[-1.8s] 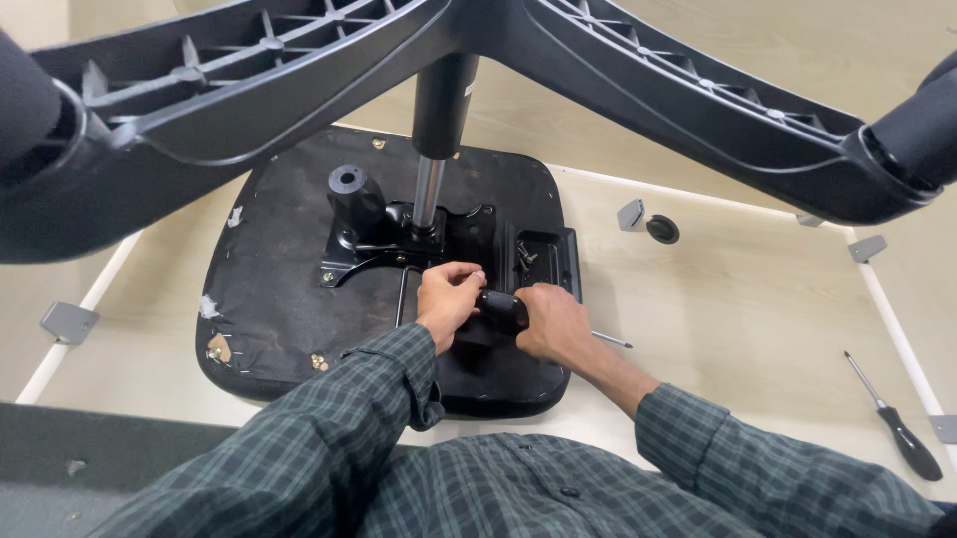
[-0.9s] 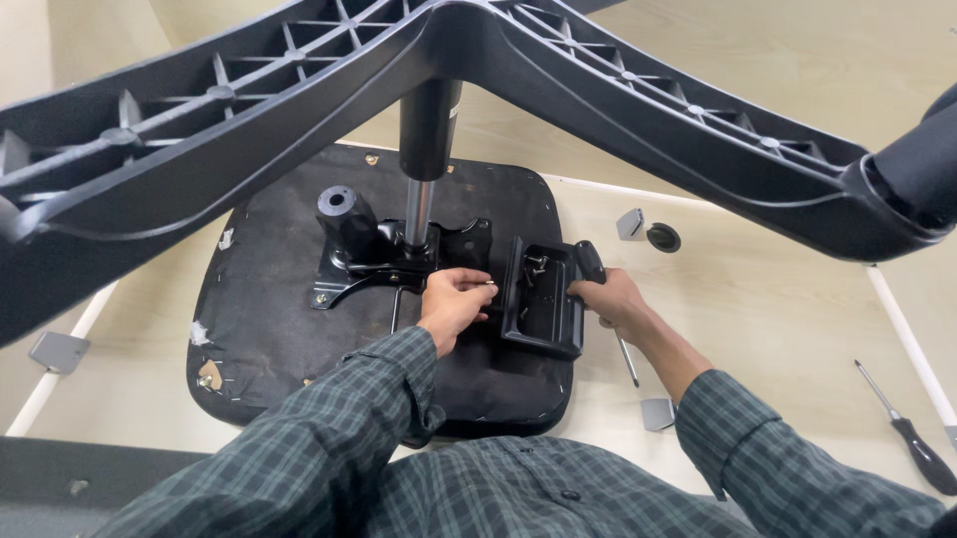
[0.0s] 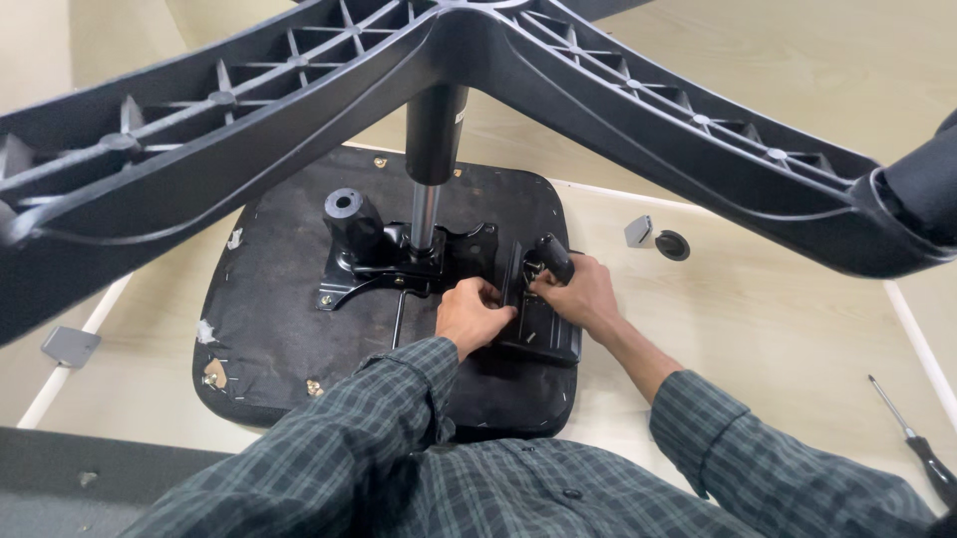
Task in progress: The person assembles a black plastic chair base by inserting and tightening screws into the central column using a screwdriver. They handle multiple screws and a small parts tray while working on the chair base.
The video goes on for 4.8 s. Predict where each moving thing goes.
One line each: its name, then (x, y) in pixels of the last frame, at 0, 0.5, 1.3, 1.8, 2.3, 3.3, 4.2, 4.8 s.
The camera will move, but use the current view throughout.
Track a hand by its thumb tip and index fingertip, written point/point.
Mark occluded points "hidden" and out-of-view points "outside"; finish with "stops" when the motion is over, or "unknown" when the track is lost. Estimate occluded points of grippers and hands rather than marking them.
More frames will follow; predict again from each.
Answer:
black-handled screwdriver: (570, 285) (576, 285) (565, 273) (561, 271) (565, 271) (595, 274) (571, 294) (541, 315)
black plastic parts tray: (543, 306) (543, 308) (544, 309) (549, 310) (549, 310) (554, 281) (543, 227) (543, 227)
small metal screw: hidden hidden hidden hidden hidden (546, 280) (524, 297) (491, 315)
left hand: (511, 310)/(495, 300) (512, 317)/(500, 311) (511, 319)/(497, 311) (521, 323)/(506, 317) (482, 317)/(467, 294) (523, 307)/(508, 293) (469, 290)/(471, 301) (478, 314)/(468, 313)
right hand: (537, 290)/(547, 282) (539, 283)/(542, 278) (536, 285)/(540, 270) (538, 277)/(540, 265) (520, 285)/(542, 271) (549, 279)/(567, 279) (529, 308)/(551, 283) (503, 311)/(524, 300)

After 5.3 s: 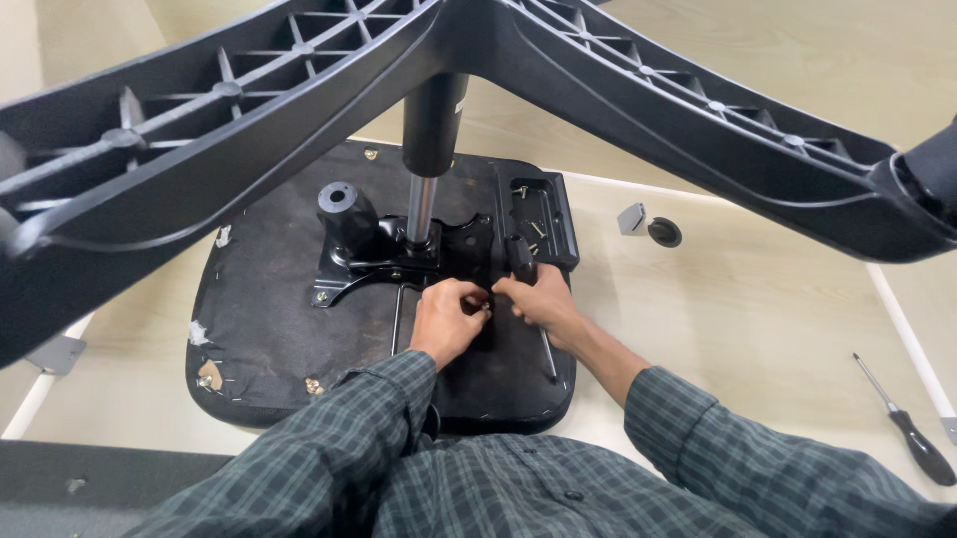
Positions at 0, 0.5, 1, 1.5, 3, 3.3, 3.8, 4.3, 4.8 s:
black-handled screwdriver: (532, 296) (514, 241) (508, 240) (488, 247) (493, 247) (488, 244) (503, 245) (517, 237) (515, 243)
right hand: (499, 286)/(512, 291) (505, 229)/(511, 217) (491, 243)/(507, 224) (477, 269)/(483, 252) (481, 277)/(495, 259) (480, 277)/(489, 262) (485, 273)/(489, 262) (493, 278)/(491, 262) (493, 282)/(500, 274)

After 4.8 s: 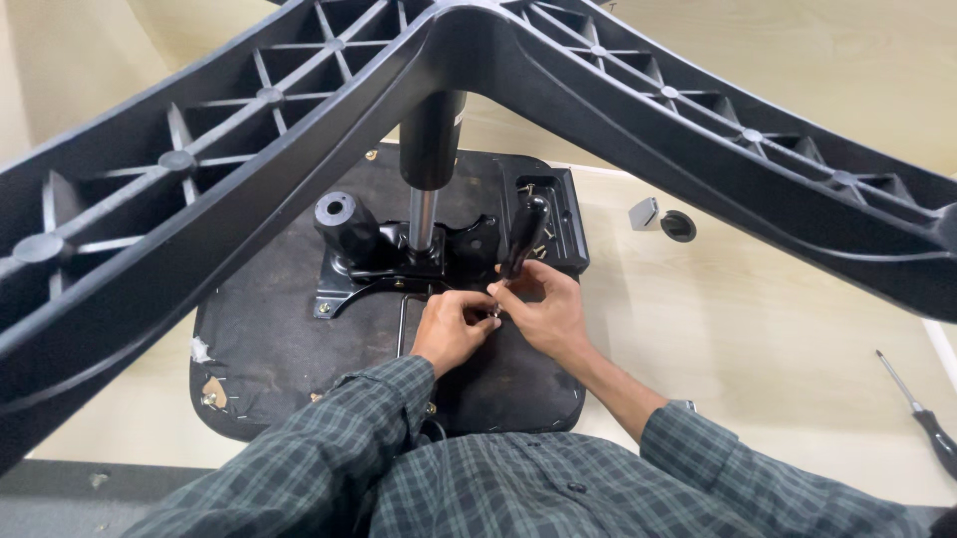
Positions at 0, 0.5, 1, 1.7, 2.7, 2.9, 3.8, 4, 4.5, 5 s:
black-handled screwdriver: (517, 247) (506, 262) (517, 248) (534, 268) (536, 258) (537, 254) (506, 250) (507, 253) (534, 253) (523, 293)
right hand: (496, 287)/(503, 278) (488, 290)/(502, 288) (502, 288)/(507, 271) (507, 290)/(511, 270) (506, 279)/(507, 258) (516, 273)/(510, 254) (496, 272)/(505, 256) (490, 276)/(502, 256) (505, 255)/(514, 271) (494, 305)/(510, 314)

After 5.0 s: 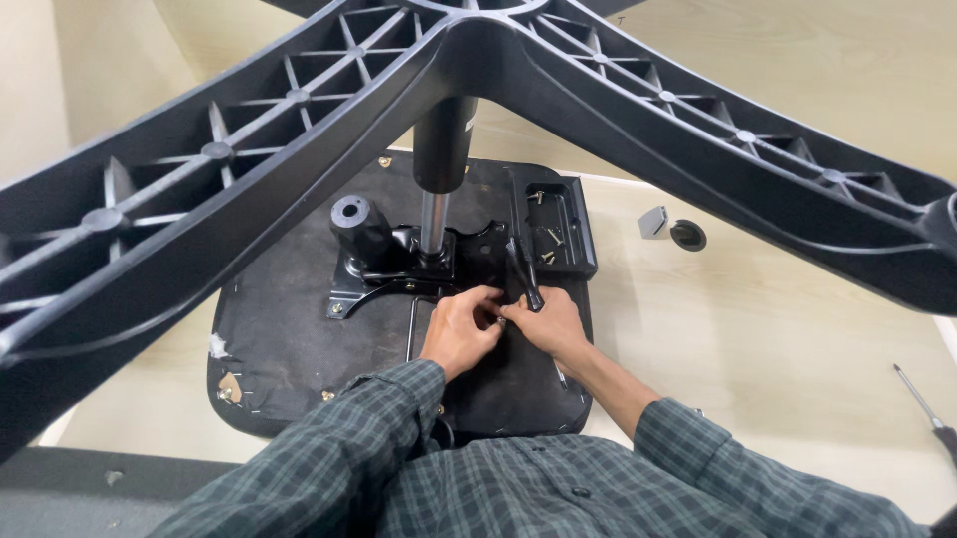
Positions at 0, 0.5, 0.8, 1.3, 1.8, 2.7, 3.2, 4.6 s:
black-handled screwdriver: (534, 299) (535, 299) (537, 299) (540, 300) (542, 300) (542, 299) (541, 300) (543, 261)
left hand: (500, 320)/(499, 291) (500, 322)/(505, 305) (501, 324)/(495, 315) (503, 322)/(497, 312) (506, 323)/(505, 313) (507, 320)/(503, 299) (508, 324)/(500, 309) (505, 321)/(500, 308)
right hand: (505, 310)/(521, 319) (509, 316)/(525, 323) (516, 312)/(525, 321) (520, 313)/(528, 320) (519, 313)/(529, 322) (518, 314)/(530, 321) (518, 315)/(529, 322) (521, 270)/(520, 266)

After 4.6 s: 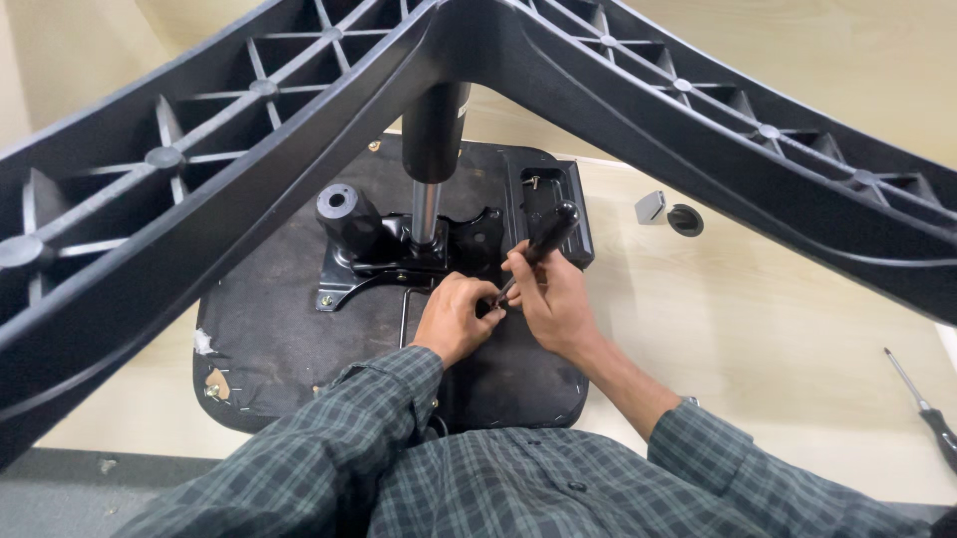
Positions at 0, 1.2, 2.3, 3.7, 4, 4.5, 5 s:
black-handled screwdriver: (537, 251) (513, 259) (518, 247) (502, 253) (504, 264) (521, 242) (532, 295)
right hand: (515, 261)/(513, 258) (479, 281)/(503, 274) (503, 263)/(503, 238) (492, 277)/(498, 250) (483, 281)/(499, 266) (507, 259)/(509, 238) (510, 309)/(519, 314)

